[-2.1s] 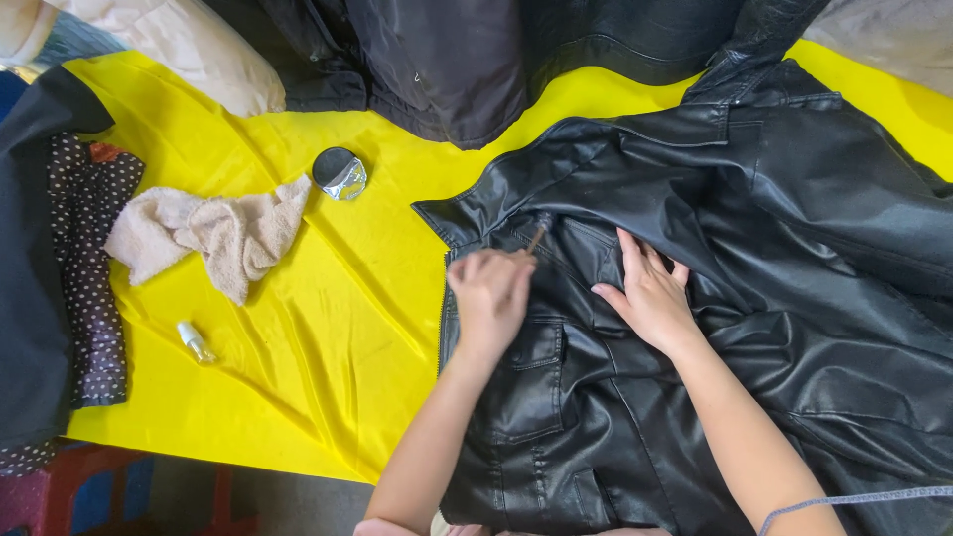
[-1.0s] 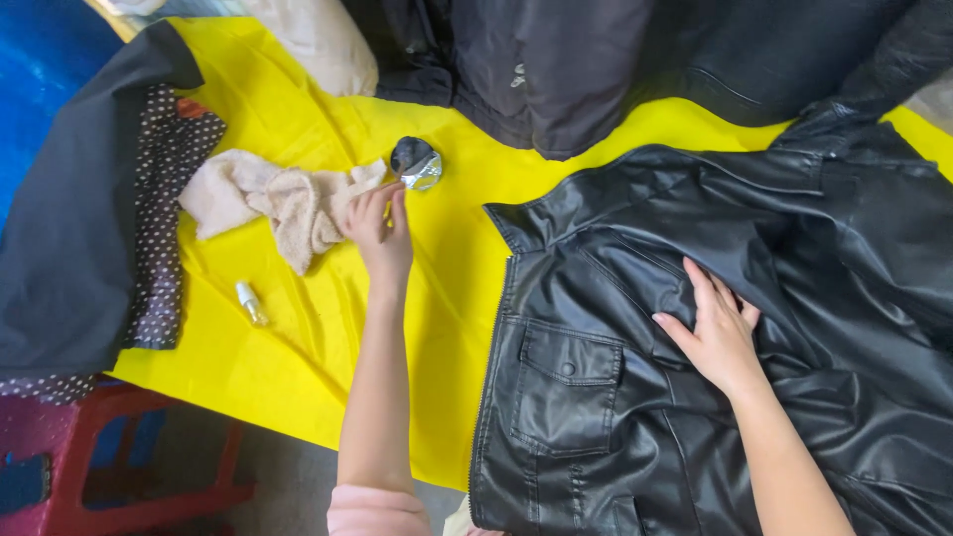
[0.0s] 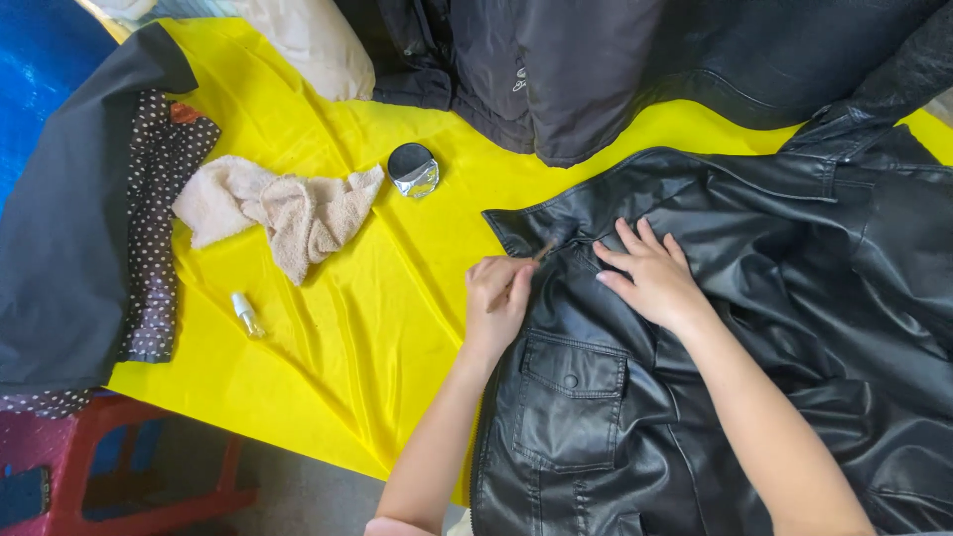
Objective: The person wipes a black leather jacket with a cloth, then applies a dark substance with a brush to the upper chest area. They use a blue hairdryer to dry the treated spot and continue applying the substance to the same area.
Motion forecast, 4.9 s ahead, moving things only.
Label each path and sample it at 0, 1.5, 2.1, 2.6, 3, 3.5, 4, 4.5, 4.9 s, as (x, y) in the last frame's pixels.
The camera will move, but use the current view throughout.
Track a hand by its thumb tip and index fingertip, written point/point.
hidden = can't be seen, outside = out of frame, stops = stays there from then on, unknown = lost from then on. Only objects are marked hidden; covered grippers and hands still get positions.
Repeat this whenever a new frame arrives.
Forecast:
wooden-handled brush with dark tip: (527, 270) (537, 362) (575, 367) (569, 354) (642, 391) (655, 369) (660, 383) (632, 384) (632, 378)
left hand: (525, 263)/(536, 264) (523, 379)/(537, 376) (573, 376)/(580, 372) (573, 370)/(580, 366) (637, 405)/(644, 403) (660, 387)/(664, 385) (665, 400)/(665, 402) (632, 388)/(636, 395) (629, 379)/(637, 384)
right hand: (602, 272)/(593, 246) (649, 261)/(636, 241) (622, 362)/(690, 290) (644, 359)/(683, 313) (657, 379)/(676, 324) stops

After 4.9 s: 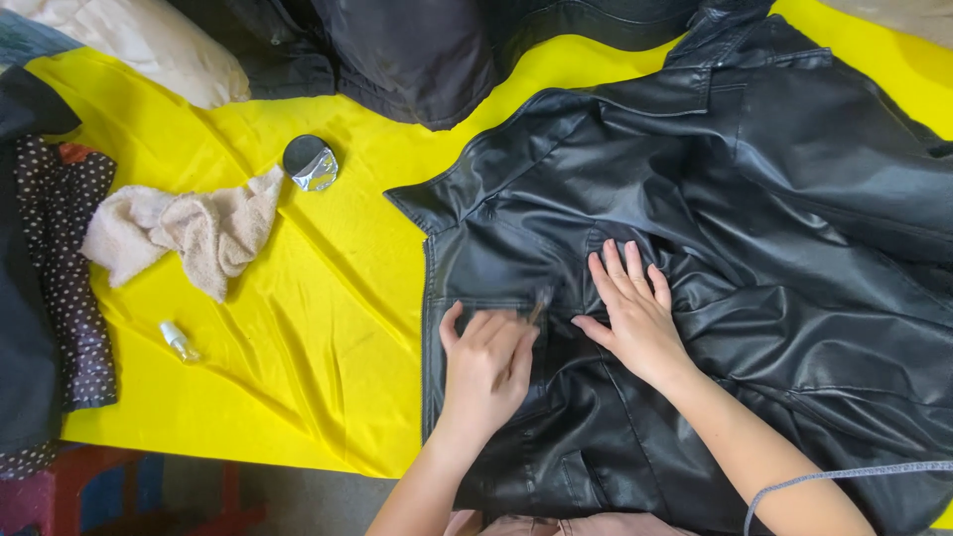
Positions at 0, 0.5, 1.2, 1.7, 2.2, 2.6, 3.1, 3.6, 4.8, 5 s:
wooden-handled brush with dark tip: (527, 328) (538, 293) (434, 316) (424, 333) (444, 332) (447, 312) (461, 282) (403, 339) (387, 299) (395, 273)
left hand: (524, 329)/(533, 333) (531, 304)/(538, 307) (430, 333)/(445, 330) (421, 353)/(436, 348) (437, 354)/(449, 349) (463, 336)/(457, 323) (475, 312)/(480, 293) (363, 404)/(404, 324) (389, 299)/(411, 288) (388, 280)/(411, 260)
right hand: (578, 320)/(591, 261) (578, 320)/(594, 261) (575, 319)/(594, 256) (574, 320)/(594, 256) (527, 355)/(519, 314) (534, 354)/(519, 314) (539, 358)/(517, 317) (490, 385)/(477, 312) (446, 392)/(438, 330) (448, 395)/(438, 331)

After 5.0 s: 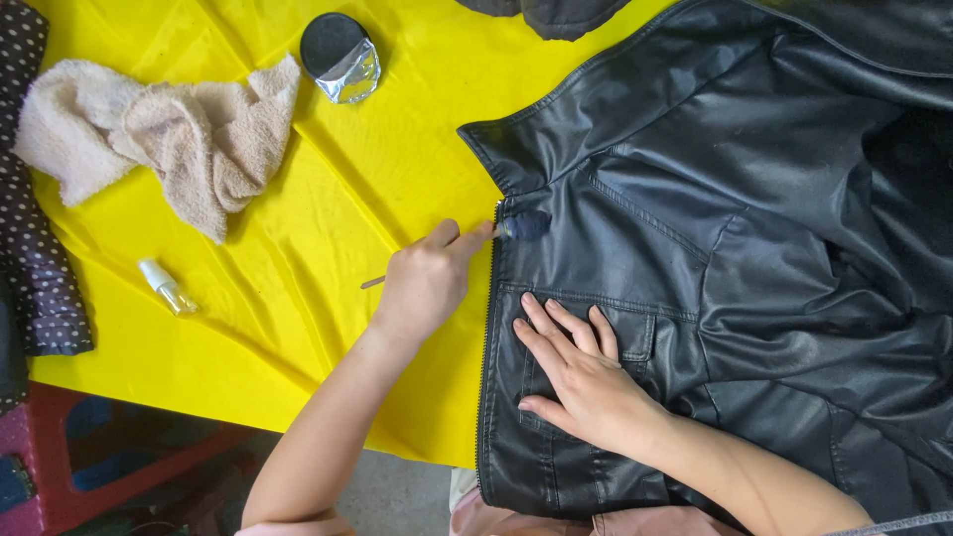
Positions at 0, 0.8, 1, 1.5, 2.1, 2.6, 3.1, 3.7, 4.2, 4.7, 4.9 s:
wooden-handled brush with dark tip: (465, 246) (470, 288) (462, 253) (471, 277) (456, 245) (477, 268) (497, 294) (509, 308) (516, 296) (527, 237) (537, 251)
left hand: (455, 254)/(487, 230) (463, 288)/(493, 272) (460, 253)/(486, 235) (470, 278)/(494, 259) (446, 257)/(478, 224) (481, 267)/(507, 240) (510, 299)/(531, 276) (518, 311)/(547, 290) (528, 299)/(554, 287) (535, 235)/(549, 213) (548, 245)/(568, 231)

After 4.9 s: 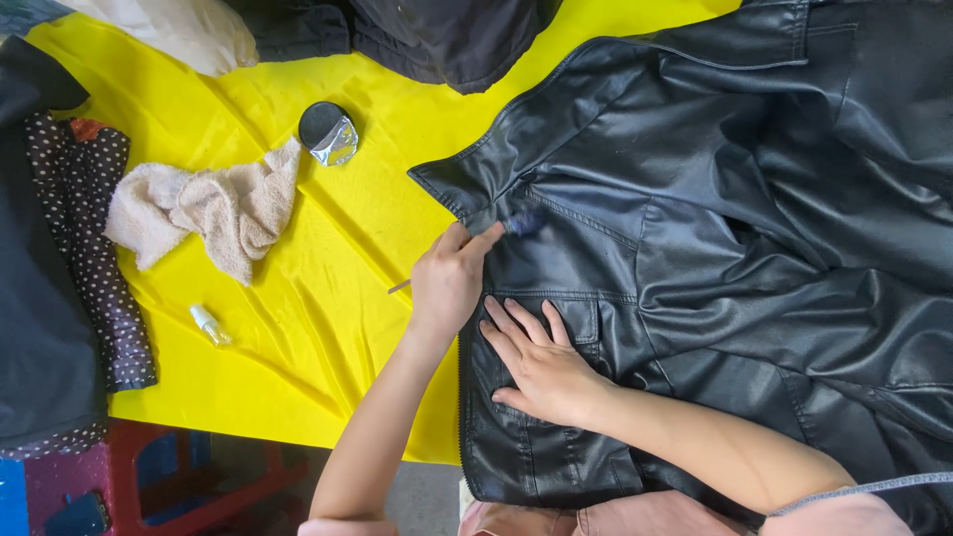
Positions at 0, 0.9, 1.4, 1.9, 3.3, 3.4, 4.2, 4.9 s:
wooden-handled brush with dark tip: (472, 250) (480, 286) (572, 264) (580, 251) (582, 298) (588, 299) (509, 283) (593, 289)
left hand: (480, 244)/(495, 231) (486, 285)/(500, 271) (585, 255)/(595, 246) (598, 249)/(611, 241) (610, 281)/(615, 278) (620, 290)/(625, 287) (527, 274)/(545, 259) (616, 281)/(630, 268)
right hand: (497, 395)/(482, 325) (660, 287)/(662, 256) (650, 295)/(668, 249) (650, 293)/(671, 245) (638, 309)/(674, 243) stops

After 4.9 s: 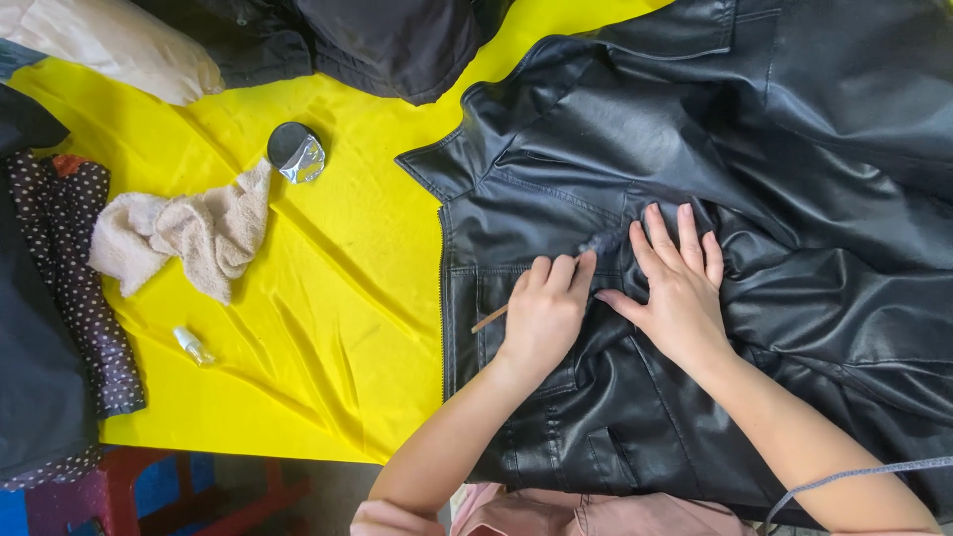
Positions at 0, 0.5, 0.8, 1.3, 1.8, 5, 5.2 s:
wooden-handled brush with dark tip: (551, 283) (450, 250) (453, 242) (483, 227) (521, 210) (350, 266) (348, 264)
left hand: (572, 273)/(585, 260) (454, 238)/(466, 211) (454, 240)/(462, 220) (482, 231)/(500, 210) (536, 224)/(556, 199) (338, 259)/(330, 247) (336, 258)/(328, 247)

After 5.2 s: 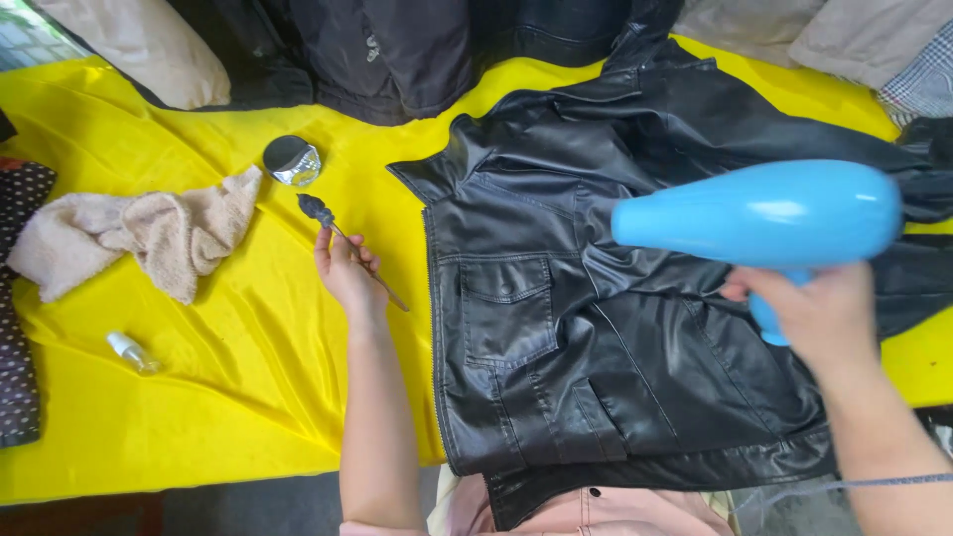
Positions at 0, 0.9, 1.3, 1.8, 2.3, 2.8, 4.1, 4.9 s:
blue hairdryer: (767, 217) (638, 198) (640, 205) (644, 206) (615, 215) (532, 181) (525, 182) (557, 178)
right hand: (735, 268)/(736, 281) (635, 234)/(647, 249) (638, 240)/(647, 256) (644, 242)/(651, 260) (612, 257)/(635, 263) (538, 223)/(559, 223) (539, 212)/(551, 221) (573, 213)/(584, 221)

